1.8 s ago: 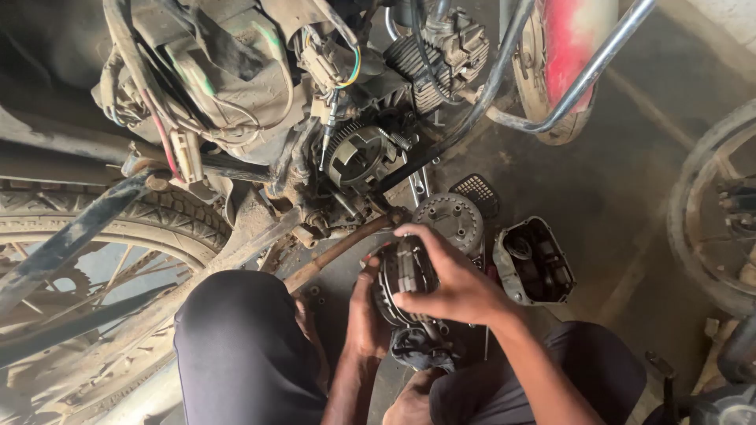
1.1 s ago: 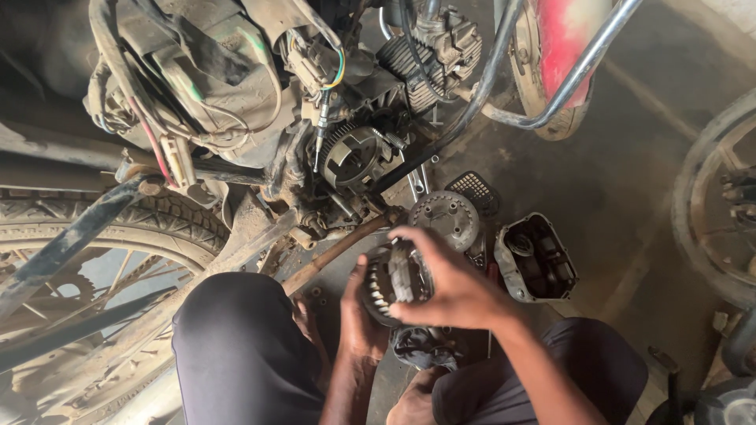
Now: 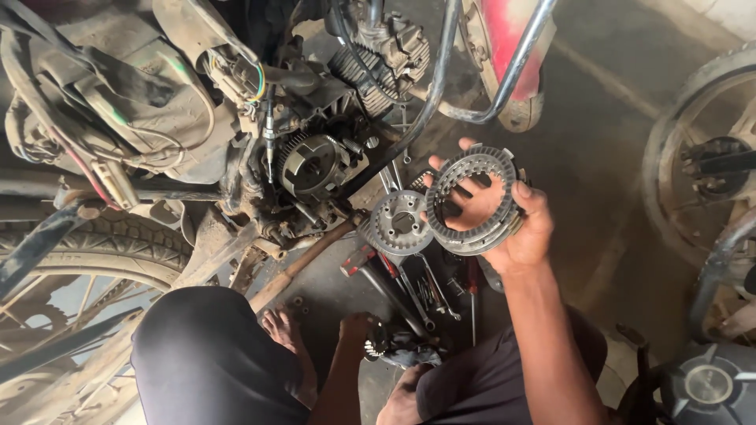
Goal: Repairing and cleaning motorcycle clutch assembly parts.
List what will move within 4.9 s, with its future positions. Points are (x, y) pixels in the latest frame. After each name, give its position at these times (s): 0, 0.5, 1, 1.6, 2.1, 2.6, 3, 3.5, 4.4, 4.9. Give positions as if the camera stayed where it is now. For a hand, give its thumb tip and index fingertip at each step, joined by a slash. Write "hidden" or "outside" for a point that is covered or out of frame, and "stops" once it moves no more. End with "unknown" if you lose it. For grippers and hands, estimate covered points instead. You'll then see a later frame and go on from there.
round toothed clutch hub: (376, 342) (374, 341) (346, 340) stops
stack of clutch plate rings: (475, 201) (460, 208) (421, 227) (379, 252) (352, 254) (356, 252) (358, 255) (383, 267) (372, 268) (373, 272)
ribbed clutch friction ring: hidden hidden hidden hidden hidden hidden (389, 239) (459, 183) hidden hidden
left hand: (371, 321)/(370, 319) (373, 317)/(364, 316) (371, 271)/(369, 262) (381, 295)/(380, 276) (330, 274)/(344, 263) (340, 276)/(349, 253) (344, 277)/(349, 251) (352, 287)/(366, 263) (344, 269)/(354, 251) (333, 267)/(352, 253)
right hand: (524, 188)/(463, 141) (502, 199)/(445, 148) (449, 222)/(404, 172) (385, 242)/(369, 210) (390, 237)/(380, 208) (401, 224)/(394, 214) (417, 217)/(414, 207) (491, 171)/(485, 167) (409, 217)/(386, 226) (388, 248)/(374, 230)

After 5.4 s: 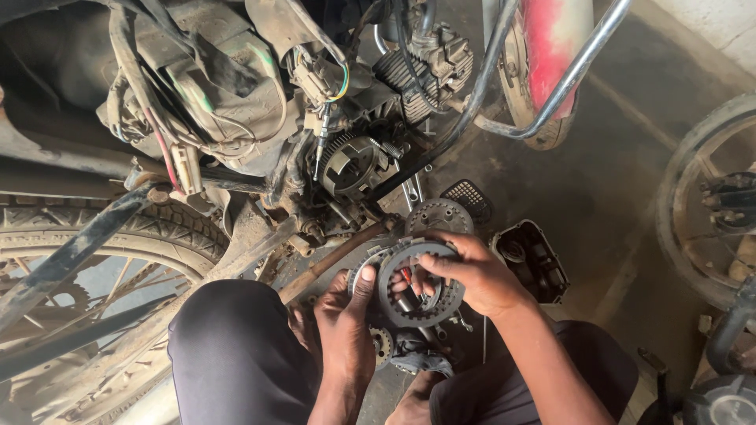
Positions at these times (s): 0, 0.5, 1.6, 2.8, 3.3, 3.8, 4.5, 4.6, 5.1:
stack of clutch plate rings: (405, 281) (385, 283) (378, 278) (401, 298) (394, 295) (405, 298) (401, 299) (400, 299) (392, 297)
ribbed clutch friction ring: hidden hidden (435, 242) (426, 231) (415, 243) (404, 246) (404, 240) stops
dark steel clutch rings: (421, 284) (432, 283) (450, 248) (451, 252) (447, 240) (438, 234) (435, 230) stops
left hand: (368, 273)/(377, 275) (381, 276)/(362, 259) (363, 273)/(380, 272) (393, 289)/(407, 283) (381, 279)/(394, 267) (398, 287)/(410, 280) (391, 288)/(401, 278) (390, 289)/(400, 276) (383, 291)/(393, 273)
right hand: (424, 261)/(405, 251) (442, 255)/(415, 248) (471, 225)/(447, 224) (462, 231)/(440, 209) (473, 216)/(443, 209) (476, 209)/(432, 209) (462, 210)/(439, 200) (473, 205)/(446, 194) (465, 208)/(442, 203)

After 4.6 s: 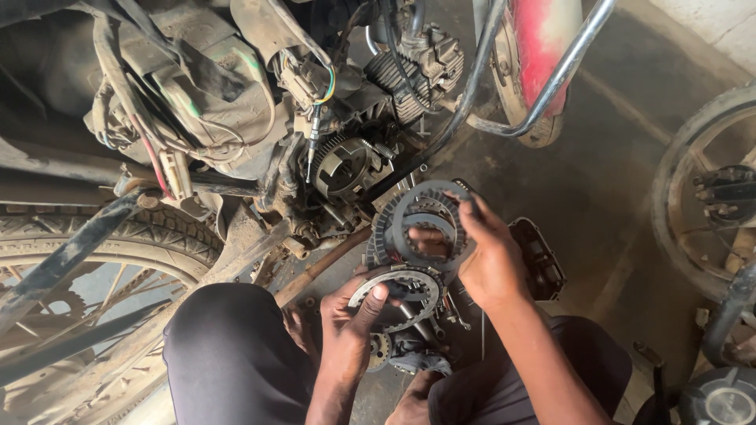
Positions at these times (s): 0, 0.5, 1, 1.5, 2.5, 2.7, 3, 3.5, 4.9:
stack of clutch plate rings: (396, 299) (388, 297) (382, 297) (367, 291) (353, 279) (353, 281) (350, 282) (355, 285) (344, 275)
ribbed clutch friction ring: (399, 240) (395, 238) (382, 243) hidden hidden hidden hidden hidden hidden
dark steel clutch rings: (433, 224) (430, 228) (443, 229) (438, 246) (393, 234) (395, 237) (402, 234) stops
left hand: (386, 289)/(396, 277) (379, 291)/(389, 274) (368, 291)/(380, 276) (340, 280)/(355, 268) (313, 275)/(327, 259) (314, 277)/(328, 260) (304, 279)/(319, 262) (307, 283)/(321, 267) (303, 270)/(325, 252)
right hand: (466, 204)/(440, 193) (459, 207)/(436, 202) (472, 200)/(448, 208) (439, 269)/(429, 257) (380, 291)/(373, 238) (379, 292)/(379, 236) (385, 277)/(391, 236) (389, 280)/(390, 235) (397, 263)/(388, 227)

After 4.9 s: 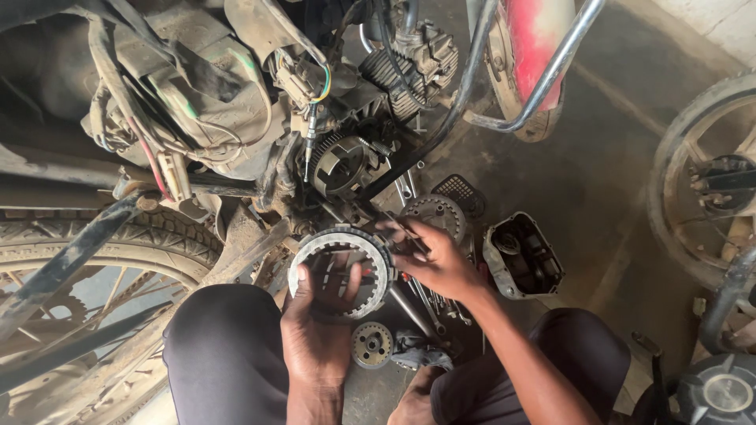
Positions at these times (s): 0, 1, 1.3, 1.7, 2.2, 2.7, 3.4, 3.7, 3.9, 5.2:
stack of clutch plate rings: (341, 274) (362, 283) (366, 286) (361, 288) (350, 286) hidden hidden hidden hidden (343, 260)
dark steel clutch rings: (399, 236) (409, 229) (401, 238) (397, 240) (397, 245) (389, 234) (305, 245) (308, 238) stops
left hand: (301, 270)/(323, 251) (346, 269)/(347, 263) (341, 270)/(347, 262) (335, 274)/(344, 269) (334, 277)/(341, 271) (378, 305)/(377, 294) (389, 343)/(394, 339) (389, 340)/(394, 337) (387, 335)/(396, 328) (327, 276)/(307, 244)
right hand: (395, 261)/(385, 225) (400, 259)/(395, 225) (388, 270)/(386, 230) (389, 265)/(382, 237) (402, 267)/(393, 238) (397, 257)/(387, 233) (318, 245)/(302, 233) (320, 231)/(308, 218) (322, 228)/(311, 210) (346, 256)/(334, 239)

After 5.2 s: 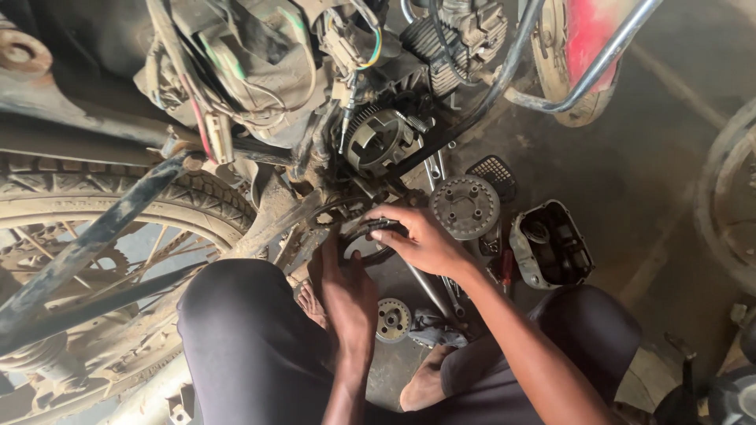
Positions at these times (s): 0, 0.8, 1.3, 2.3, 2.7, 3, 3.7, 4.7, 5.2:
stack of clutch plate rings: (371, 242) (370, 241) (380, 240) (385, 241) (383, 242) (382, 244) (380, 240) (356, 225) (355, 226)
left hand: (354, 256)/(336, 223) (376, 253)/(360, 232) (384, 257)/(369, 231) (391, 263)/(368, 224) (390, 262)/(367, 225) (386, 258)/(365, 225) (385, 256)/(364, 227) (348, 244)/(340, 226) (336, 241)/(329, 230)
right hand: (374, 238)/(363, 220) (389, 236)/(366, 217) (398, 228)/(374, 209) (398, 228)/(378, 217) (396, 234)/(381, 227) (392, 245)/(379, 239) (395, 255)/(376, 237) (363, 273)/(370, 198) (353, 260)/(374, 195)

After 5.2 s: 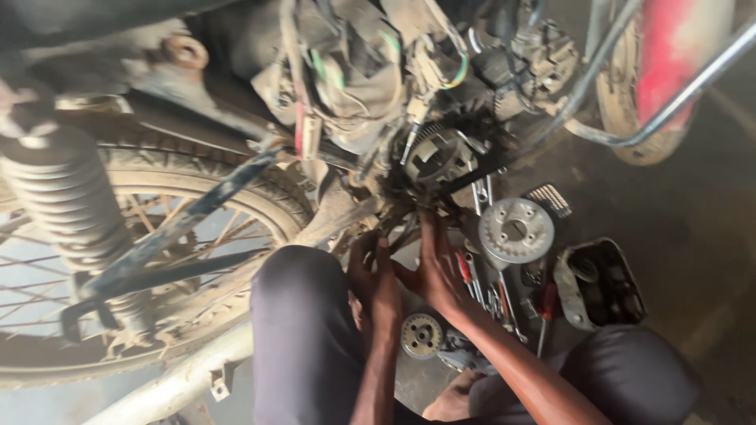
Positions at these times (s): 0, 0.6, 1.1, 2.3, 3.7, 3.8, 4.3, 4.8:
stack of clutch plate rings: (399, 230) (391, 226) stops
left hand: (380, 242)/(374, 232) (377, 244)/(356, 238) (389, 251)/(355, 237) (394, 246)/(360, 227) (402, 244)/(362, 224) (403, 245)/(361, 225) (414, 256)/(359, 237) (475, 398)/(474, 385)
right hand: (393, 262)/(422, 203) (402, 246)/(423, 198) (402, 239)/(407, 201) (398, 243)/(401, 202) (400, 242)/(402, 200) (399, 241)/(402, 200) (417, 232)/(433, 184) (517, 192)/(542, 162)

